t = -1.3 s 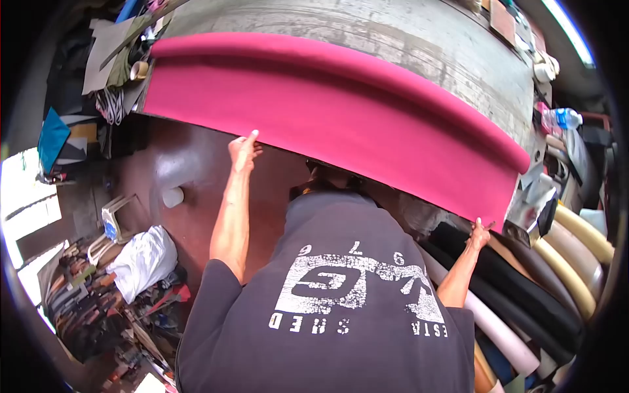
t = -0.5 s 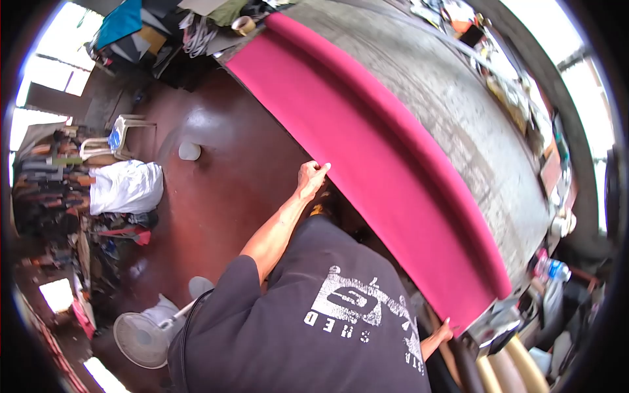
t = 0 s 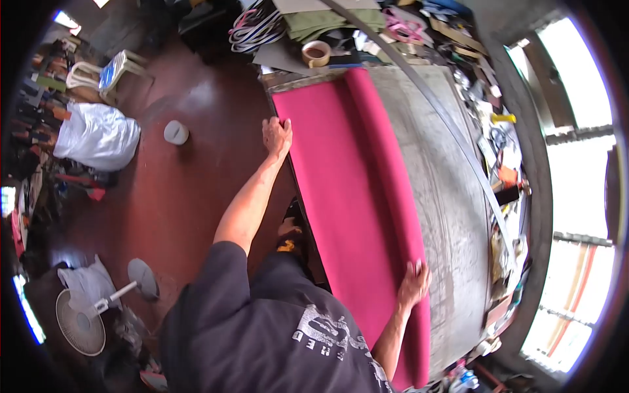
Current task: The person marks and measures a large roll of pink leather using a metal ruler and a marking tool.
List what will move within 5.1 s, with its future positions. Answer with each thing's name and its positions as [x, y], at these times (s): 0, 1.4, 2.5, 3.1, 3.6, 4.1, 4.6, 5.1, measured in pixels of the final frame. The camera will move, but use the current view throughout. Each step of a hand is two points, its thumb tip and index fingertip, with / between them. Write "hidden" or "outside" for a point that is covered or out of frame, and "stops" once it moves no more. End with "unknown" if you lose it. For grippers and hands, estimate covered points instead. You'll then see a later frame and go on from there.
pink leather roll: [354, 201] [340, 164] [406, 235] [405, 323] [407, 353] [406, 354] [413, 363] [418, 334]
small brown-handled cutting tool: hidden hidden [369, 261] [376, 364] outside outside outside [398, 379]
left hand: [288, 121]/[279, 124] [279, 107]/[269, 112] [329, 143]/[328, 120] [349, 344]/[374, 340] [353, 366]/[369, 368] [360, 378]/[377, 380] [362, 381]/[371, 388] [419, 339]/[435, 335]
right hand: [410, 265]/[423, 263] [393, 188]/[408, 167] [370, 271]/[388, 259] [373, 368]/[382, 371] outside outside outside [394, 381]/[403, 381]

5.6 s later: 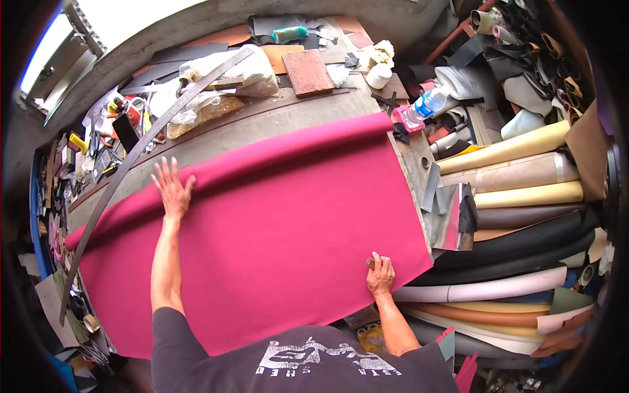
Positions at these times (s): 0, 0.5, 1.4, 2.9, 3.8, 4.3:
pink leather roll: [260, 231] [271, 213] [226, 233] stops
small brown-handled cutting tool: [371, 262] [372, 263] [359, 269] [315, 290] [251, 311] [232, 334]
left hand: [191, 176]/[173, 159] [207, 149]/[197, 130] [263, 328]/[241, 323] [155, 343]/[140, 343] [115, 339]/[107, 343] [117, 335]/[110, 337]
right hand: [373, 264]/[375, 253] [373, 264]/[376, 252] [361, 275]/[362, 264] [315, 294]/[314, 284] [254, 317]/[252, 306] [237, 337]/[230, 326]

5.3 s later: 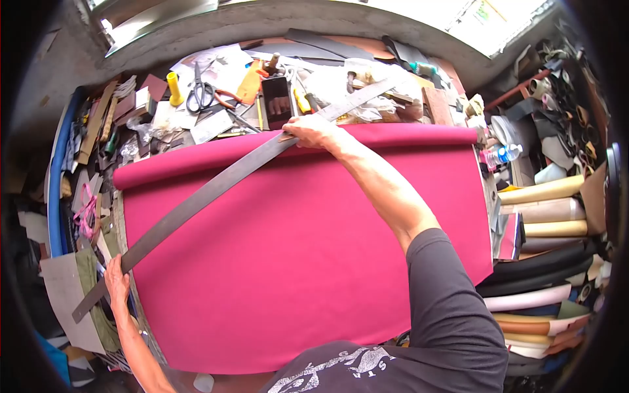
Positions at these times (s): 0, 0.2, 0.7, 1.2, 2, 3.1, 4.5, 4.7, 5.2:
long metal ruler: [236, 172] [233, 169] [298, 171] [337, 222] [282, 250] [283, 264] stops
small brown-handled cutting tool: [287, 137] [285, 141] [392, 171] [436, 209] [419, 225] [395, 273] [301, 362] [303, 364] [304, 370]
left hand: [125, 277]/[117, 254] [125, 276]/[116, 255] [119, 300]/[108, 279] [219, 277]/[223, 253] [228, 269]/[230, 261] [255, 344]/[235, 335] [183, 356]/[167, 350] [183, 354]/[167, 349] unknown
right hand: [302, 145]/[286, 128] [297, 141]/[292, 134] [405, 173]/[401, 161] [440, 211]/[440, 205] [428, 231]/[420, 218] [398, 277]/[395, 264] [309, 366]/[308, 358] [311, 367]/[309, 359] [312, 374]/[310, 362]

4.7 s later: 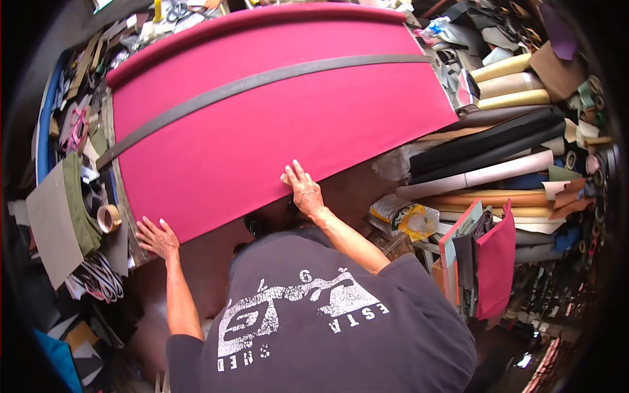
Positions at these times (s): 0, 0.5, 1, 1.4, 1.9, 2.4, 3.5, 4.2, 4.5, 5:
long metal ruler: [258, 80] [258, 80] [258, 80] [258, 80] [258, 80] [258, 80] [258, 80] [191, 118] [191, 118] [196, 113]
small brown-handled cutting tool: [285, 179] [288, 188] [289, 190] [288, 192] [289, 196] [286, 193] [131, 103] [112, 130] [112, 132] [124, 125]
right hand: [295, 184]/[289, 168] [298, 194]/[292, 174] [297, 198]/[294, 178] [297, 199]/[293, 179] [295, 198]/[290, 179] [294, 195]/[286, 181] [126, 112]/[127, 116] [109, 136]/[109, 136] [110, 138]/[110, 139] [122, 131]/[124, 130]

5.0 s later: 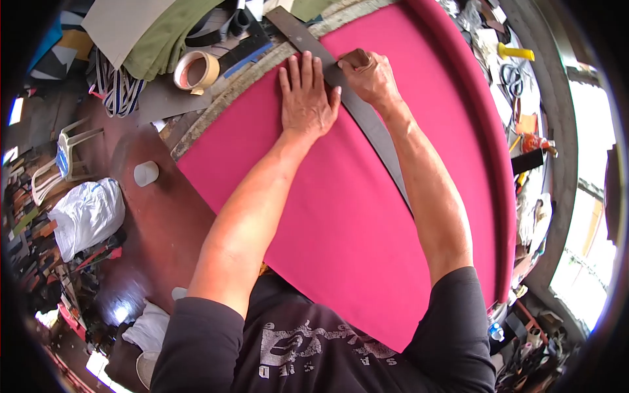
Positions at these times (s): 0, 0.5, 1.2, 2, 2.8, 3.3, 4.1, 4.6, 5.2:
long metal ruler: [385, 150] [403, 175] [427, 226] [456, 302] [458, 307] [442, 259] [384, 149] [385, 149] [405, 180]
small brown-handled cutting tool: [354, 60] [447, 230] [455, 249] [465, 309] [488, 337] [480, 307] [350, 47] [335, 31] [436, 205]
left hand: [337, 88]/[316, 58] [338, 89]/[320, 60] [426, 217]/[435, 199] [458, 299]/[467, 292] [460, 302]/[469, 294] [430, 239]/[430, 222] [362, 134]/[338, 100] [363, 137]/[340, 102] [367, 136]/[345, 101]
right hand: [343, 61]/[345, 59] [439, 227]/[440, 219] [449, 252]/[447, 247] [464, 310]/[465, 308] [486, 336]/[488, 334] [475, 304]/[475, 299] [333, 46]/[338, 40] [322, 37]/[328, 34] [427, 203]/[427, 195]

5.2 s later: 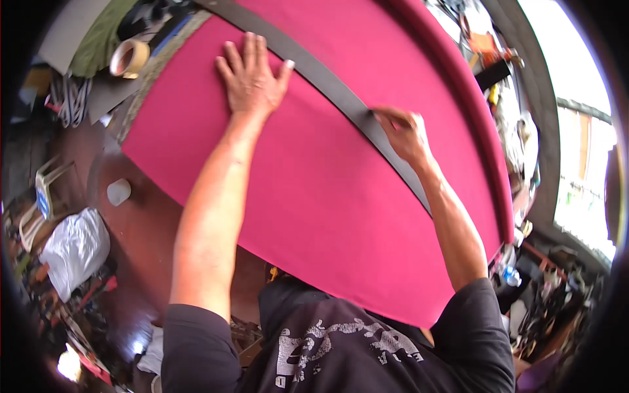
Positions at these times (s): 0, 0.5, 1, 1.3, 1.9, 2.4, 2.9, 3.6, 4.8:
pink leather roll: [339, 147] [339, 147] [339, 147] [339, 147] [443, 249] [420, 225] [414, 221] [357, 125] [357, 125]
long metal ruler: [349, 103] [406, 174] [431, 222] [422, 183] [422, 183] [422, 183] [422, 183] [407, 167] [395, 131]
small brown-handled cutting tool: [391, 118] [445, 199] [478, 268] [487, 286] [456, 321] [418, 327] [419, 323] [454, 241] [466, 238]
left hand: [290, 63]/[258, 35] [420, 200]/[421, 177] [411, 191]/[417, 174] [403, 203]/[399, 184] [314, 260]/[302, 256] [288, 250]/[278, 245] [263, 241]/[267, 242] [341, 166]/[346, 140] [380, 113]/[386, 87]
right hand: [380, 117]/[377, 110] [440, 197]/[439, 191] [476, 267]/[477, 264] [484, 285]/[486, 282] [455, 322]/[453, 320] [419, 320]/[411, 320] [419, 315]/[413, 318] [450, 246]/[461, 237] [467, 235]/[468, 231]

